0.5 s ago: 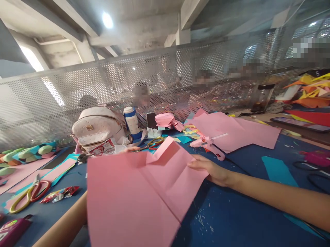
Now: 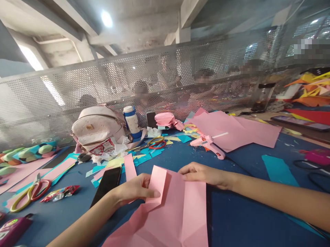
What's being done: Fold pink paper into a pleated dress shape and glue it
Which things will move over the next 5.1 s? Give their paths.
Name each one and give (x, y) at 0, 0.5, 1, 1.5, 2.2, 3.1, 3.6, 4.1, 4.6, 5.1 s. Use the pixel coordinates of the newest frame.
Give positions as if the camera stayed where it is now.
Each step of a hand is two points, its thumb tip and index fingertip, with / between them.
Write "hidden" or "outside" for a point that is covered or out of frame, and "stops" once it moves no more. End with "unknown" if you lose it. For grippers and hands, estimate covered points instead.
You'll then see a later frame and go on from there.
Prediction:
creased pink paper sheet: (166, 214) (171, 198) (170, 199) (169, 204) (170, 206) (171, 203) (176, 205) (178, 208) (178, 205) (178, 203)
left hand: (161, 194)/(158, 192) (154, 166)/(146, 180) (158, 172)/(161, 173) (160, 173)/(163, 173) (160, 175)/(164, 172) (158, 171)/(158, 168) (160, 185)/(161, 178) (162, 189)/(164, 175) (163, 182)/(162, 171) (163, 180)/(159, 167)
right hand: (180, 175)/(173, 181) (181, 167)/(185, 173) (181, 178)/(192, 176) (178, 185)/(180, 184) (167, 182)/(169, 181) (167, 184)/(170, 172) (171, 189)/(181, 180) (170, 196)/(166, 187) (167, 193)/(174, 183) (161, 171)/(170, 172)

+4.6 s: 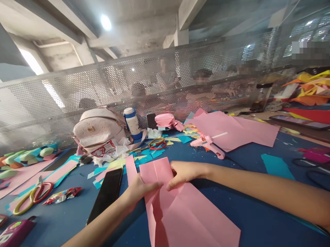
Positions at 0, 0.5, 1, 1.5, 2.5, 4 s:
creased pink paper sheet: (179, 204) (179, 202) (180, 204) (175, 199) (176, 194) (154, 170)
left hand: (165, 182)/(163, 172) (164, 180)/(160, 167) (165, 181)/(161, 170) (158, 172)/(156, 173) (155, 169)/(156, 168) (136, 157)/(133, 157)
right hand: (169, 192)/(175, 183) (162, 171)/(171, 172) (162, 160)/(172, 167) (169, 175)/(172, 176) (173, 167)/(178, 168) (169, 147)/(169, 148)

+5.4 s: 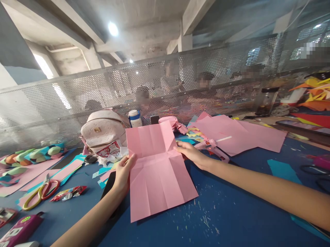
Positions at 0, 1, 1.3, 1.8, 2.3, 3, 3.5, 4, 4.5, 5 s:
creased pink paper sheet: (157, 169) (166, 186) (165, 189) (176, 201) (179, 204) (180, 205) (181, 206) (174, 199) (169, 197) (162, 200)
left hand: (137, 156)/(136, 159) (150, 162)/(150, 164) (151, 164)/(145, 161) (162, 176)/(158, 171) (167, 184)/(161, 173) (167, 184)/(168, 178) (163, 178)/(163, 175) (158, 172)/(156, 170) (152, 165)/(152, 165) (151, 166)/(154, 168)
right hand: (172, 147)/(171, 149) (170, 158)/(175, 157) (168, 162)/(170, 157) (171, 179)/(171, 173) (171, 186)/(171, 182) (169, 173)/(171, 175) (174, 185)/(172, 192) (177, 174)/(176, 179) (175, 170)/(171, 174) (181, 206)/(168, 182)

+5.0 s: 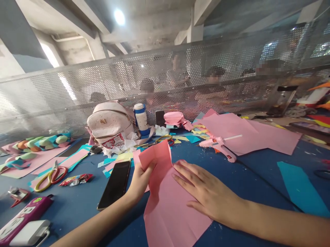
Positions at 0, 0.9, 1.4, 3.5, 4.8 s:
creased pink paper sheet: (168, 193) (172, 193) (173, 193) (165, 156) (189, 182)
left hand: (158, 160)/(160, 162) (155, 158)/(159, 159) (155, 158)/(160, 161) (171, 176)/(168, 161) (174, 184)/(174, 178)
right hand: (186, 201)/(174, 177) (187, 165)/(186, 165) (176, 168)/(176, 170) (180, 166)/(179, 166) (196, 191)/(185, 187)

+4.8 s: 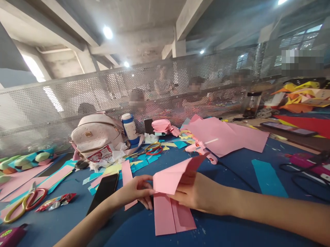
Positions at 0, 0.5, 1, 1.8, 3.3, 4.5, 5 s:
creased pink paper sheet: (171, 189) (167, 174) (168, 185) (167, 177) (174, 185) (175, 187) (175, 189)
left hand: (157, 192)/(159, 186) (166, 212)/(171, 198) (166, 214)/(171, 200) (166, 210)/(171, 197) (164, 199)/(171, 195) (165, 201)/(171, 195) (164, 202)/(171, 196)
right hand: (176, 196)/(167, 194) (172, 188)/(175, 191) unknown

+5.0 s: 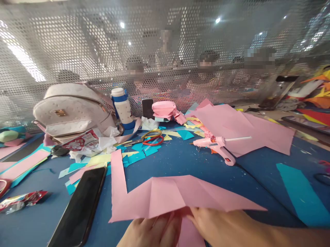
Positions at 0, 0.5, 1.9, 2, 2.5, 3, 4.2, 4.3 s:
creased pink paper sheet: (183, 202) (180, 196) (164, 190) (162, 189) (169, 186) (170, 184) (169, 186) (169, 187)
left hand: (167, 222)/(177, 212) (168, 227)/(179, 214) outside/(186, 238) outside/(181, 240) (159, 229)/(152, 219) (165, 246)/(163, 202) (156, 242)/(161, 224) (157, 239)/(160, 219)
right hand: (194, 214)/(186, 199) (207, 220)/(183, 199) (156, 204)/(167, 205) (161, 203)/(168, 205) (169, 206)/(167, 207) (163, 206)/(167, 206) (171, 209)/(170, 209) (174, 209)/(170, 210)

